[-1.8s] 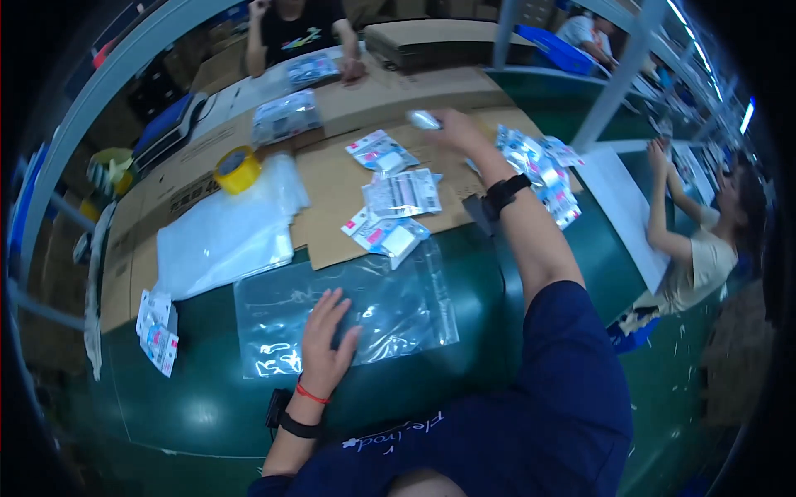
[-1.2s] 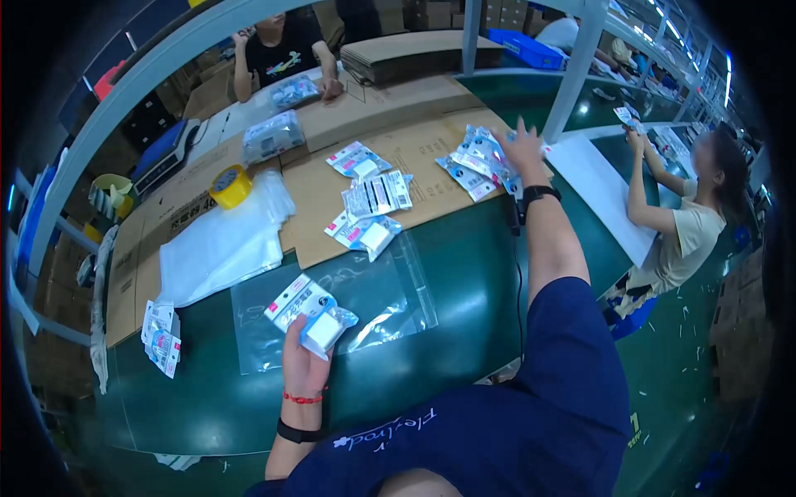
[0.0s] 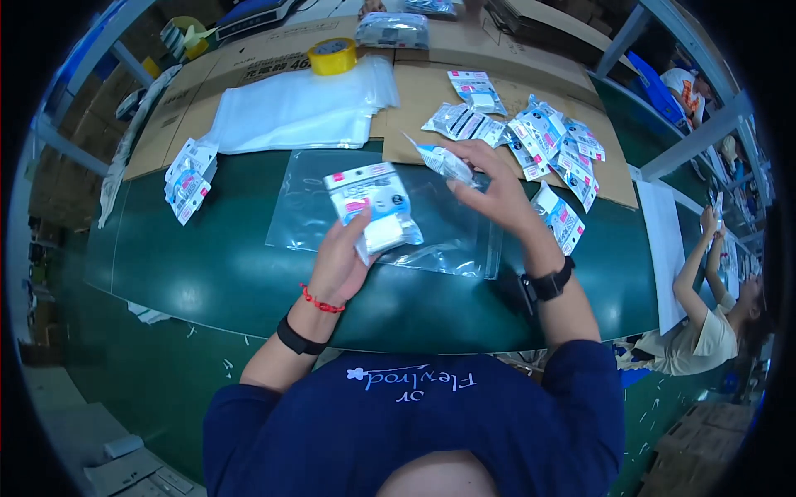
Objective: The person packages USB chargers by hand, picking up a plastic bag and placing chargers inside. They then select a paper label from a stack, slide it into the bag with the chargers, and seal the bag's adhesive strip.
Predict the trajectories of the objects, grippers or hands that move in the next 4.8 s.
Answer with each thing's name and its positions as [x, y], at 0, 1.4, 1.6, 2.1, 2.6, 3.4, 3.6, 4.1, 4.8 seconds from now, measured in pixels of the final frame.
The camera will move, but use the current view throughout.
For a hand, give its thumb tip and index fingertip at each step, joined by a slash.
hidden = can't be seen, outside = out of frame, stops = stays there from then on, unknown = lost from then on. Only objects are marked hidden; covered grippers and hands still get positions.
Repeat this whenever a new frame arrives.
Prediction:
bunch of USB charger packs: [373, 211] [360, 232] [366, 231] [364, 210] [396, 209] [533, 210] [531, 233] [501, 260] [499, 270]
USB charger pack: [465, 124] [465, 124] [464, 124] [482, 173] [406, 213] hidden hidden hidden hidden
left hand: [365, 204]/[380, 191] [335, 214]/[349, 187] [336, 212]/[348, 182] [323, 180]/[344, 156] [382, 183]/[381, 146] [473, 210]/[461, 204] [459, 217]/[452, 215] [450, 235]/[446, 231] [454, 247]/[451, 243]
right hand: [455, 197]/[441, 153] [495, 155]/[479, 130] [497, 130]/[493, 123] [501, 137]/[492, 127] [435, 154]/[445, 117] [546, 196]/[541, 182] [539, 215]/[533, 202] [501, 242]/[493, 233] [497, 250]/[484, 237]

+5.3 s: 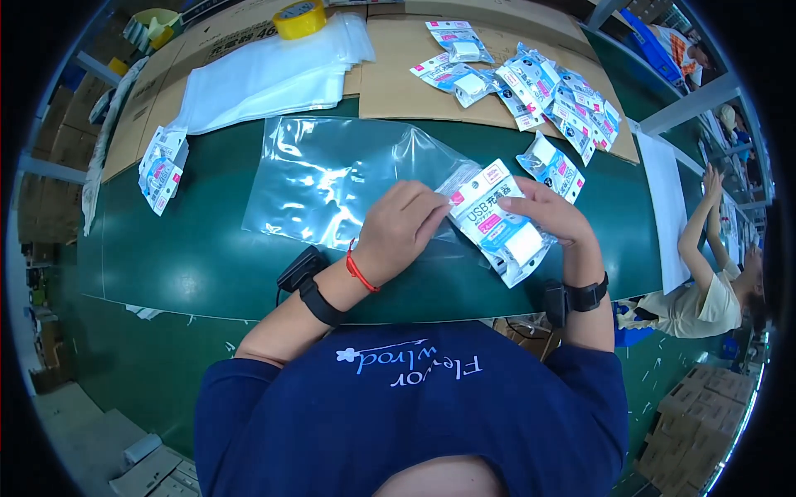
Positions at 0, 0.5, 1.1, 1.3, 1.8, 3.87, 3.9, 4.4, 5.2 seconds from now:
clear plastic bag: [361, 186] [362, 207] [367, 212] [380, 225] [374, 194] [387, 213] [389, 212] [389, 210] [398, 216]
bunch of USB charger packs: [498, 222] [479, 237] [467, 237] [452, 242] [432, 197] [322, 179] [323, 178] [309, 159] [306, 161]
bunch of USB charger packs: [453, 80] [453, 80] [453, 80] [453, 80] [453, 80] [453, 80] [453, 80] [453, 80] [430, 80]
left hand: [444, 211]/[441, 204] [454, 217]/[451, 211] [460, 229]/[458, 220] [473, 248]/[473, 238] [457, 273]/[462, 266] [445, 228]/[452, 193] [450, 234]/[460, 202] [385, 185]/[372, 144] [415, 200]/[415, 165]
right hand: [499, 200]/[486, 190] [469, 215]/[452, 202] [464, 221]/[451, 203] [448, 236]/[436, 213] [451, 177]/[439, 172] [360, 171]/[362, 175] [359, 170]/[360, 174] [395, 201]/[382, 189] [451, 106]/[431, 73]

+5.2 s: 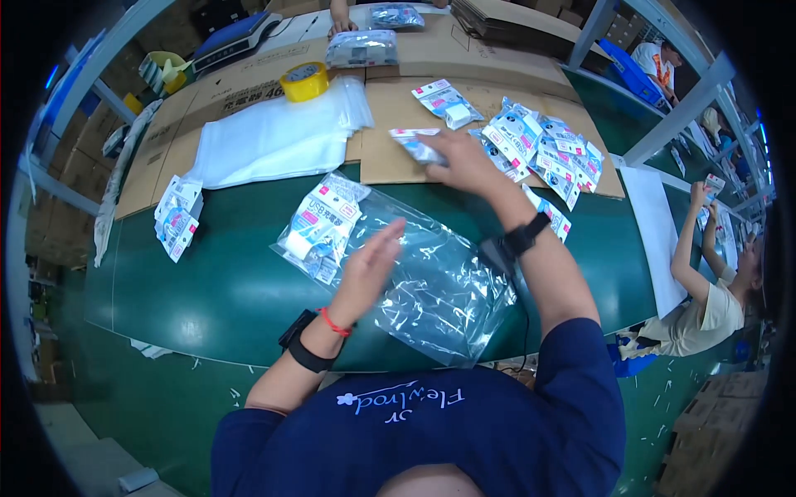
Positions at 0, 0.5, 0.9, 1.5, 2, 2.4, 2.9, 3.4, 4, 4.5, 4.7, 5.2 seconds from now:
bunch of USB charger packs: [418, 145] [372, 218] [374, 224] [394, 211] [406, 217] [373, 261] [365, 257] [376, 243] [491, 219] [497, 230] [454, 247] [386, 210]
USB charger pack: [446, 103] [438, 103] [427, 145] hidden hidden hidden hidden hidden hidden hidden hidden hidden
USB charger pack: [550, 214] [550, 214] [550, 214] [550, 214] [550, 214] [550, 214] [525, 208] [382, 260] hidden hidden hidden hidden
left hand: [409, 259]/[408, 226] [355, 224]/[372, 218] [352, 225]/[377, 222] [388, 238]/[394, 218] [374, 232]/[379, 208] [346, 244]/[353, 209] [337, 240]/[337, 205] [354, 227]/[362, 193] [432, 279]/[423, 264] [453, 266]/[426, 221] [459, 234]/[437, 191] [364, 199]/[354, 173]
right hand: [439, 167]/[419, 136] [456, 110]/[443, 91] [426, 172]/[417, 146] [406, 266]/[391, 219] [420, 242]/[406, 209] [436, 267]/[414, 233] [514, 217]/[529, 195] [401, 319]/[364, 303] [511, 213]/[502, 193] [515, 224]/[506, 206] [474, 241]/[462, 220] [536, 200]/[525, 194]

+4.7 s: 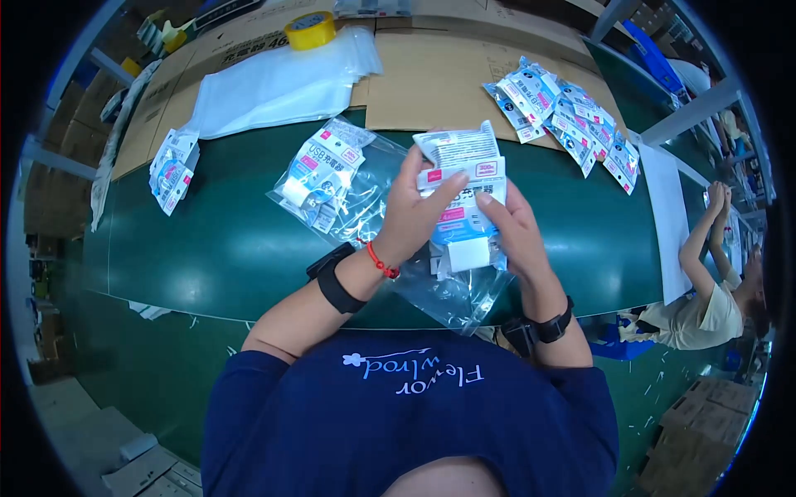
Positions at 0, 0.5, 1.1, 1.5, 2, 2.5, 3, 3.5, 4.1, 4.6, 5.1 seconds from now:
clear plastic bag: [393, 224] [393, 224] [393, 224] [393, 224] [393, 224] [397, 220] [396, 217] [386, 214] [386, 206] [375, 203] [391, 219]
bunch of USB charger packs: [463, 199] [391, 152] [433, 193] [442, 180] [436, 186] [539, 201] [513, 273] [415, 230] [377, 189] [341, 169] [332, 183]
left hand: [469, 184]/[448, 139] [368, 139]/[359, 113] [432, 172]/[413, 128] [430, 193]/[431, 174] [417, 178]/[423, 167] [475, 269]/[466, 261] [476, 261]/[473, 257] [483, 279]/[490, 268] [483, 293]/[495, 282] [485, 307]/[494, 298] [340, 174]/[313, 137]
right hand: [484, 194]/[473, 172] [551, 161]/[540, 155] [455, 173]/[457, 129] [469, 154]/[467, 128] [459, 168]/[455, 140] [555, 180]/[547, 168] [501, 252]/[489, 233] [431, 222]/[425, 196] [398, 189]/[396, 184] [364, 158]/[360, 157] [370, 187]/[369, 165]

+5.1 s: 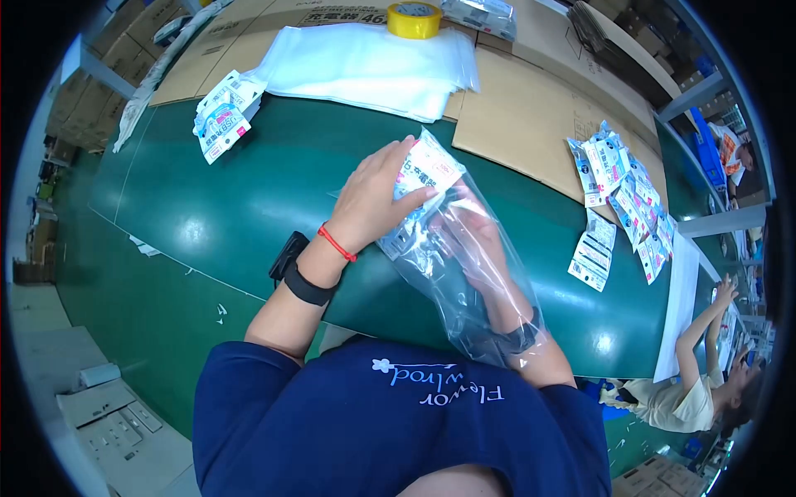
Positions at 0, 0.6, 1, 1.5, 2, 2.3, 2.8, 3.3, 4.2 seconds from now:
clear plastic bag: [454, 242] [437, 234] [446, 240] [448, 247] stops
bunch of USB charger packs: [410, 189] [379, 163] [370, 169] stops
bunch of USB charger packs: [410, 189] [375, 160] [369, 164] stops
bunch of USB charger packs: [593, 250] [593, 250] [576, 247] [527, 270] [456, 199] [453, 199] [448, 199] [485, 217] [510, 226]
USB charger pack: hidden [592, 180] [592, 180] [592, 180] [579, 150] [558, 186] [574, 208] [570, 218] hidden
left hand: [425, 184]/[408, 135] [418, 187]/[422, 139] [479, 330]/[511, 297] [509, 299]/[515, 264] [440, 200]/[459, 191] unknown
right hand: [450, 207]/[448, 182] [530, 315]/[514, 304] [570, 290]/[570, 268] [586, 265]/[580, 249] [568, 185]/[575, 154] [581, 176]/[582, 148] [566, 246]/[570, 222] [552, 249]/[577, 200] [545, 248]/[548, 221]

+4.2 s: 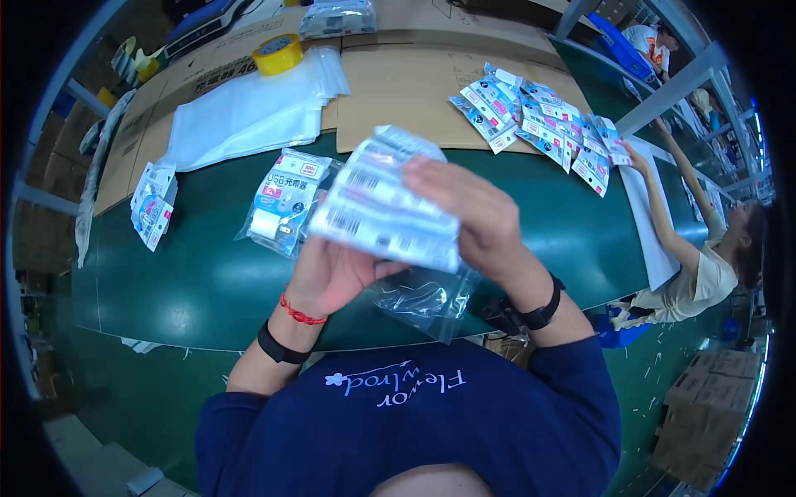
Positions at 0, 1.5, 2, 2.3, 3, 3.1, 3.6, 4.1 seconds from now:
bunch of USB charger packs: [388, 201] [325, 204] [335, 199] [389, 207] [517, 295] [514, 298] [500, 298] [482, 287]
USB charger pack: hidden [401, 78] [336, 210] hidden hidden hidden hidden hidden
left hand: [350, 212]/[367, 180] [281, 184]/[296, 151] [310, 181]/[312, 149] [348, 192]/[343, 154] [434, 306]/[421, 294] [434, 302]/[425, 294] [442, 308]/[435, 305] [444, 304]/[437, 301]
right hand: [430, 206]/[410, 179] [405, 109]/[400, 67] [372, 265]/[350, 210] [406, 204]/[389, 183] [532, 283]/[517, 263] [524, 295]/[510, 276] [504, 286]/[490, 271] [481, 276]/[467, 268]

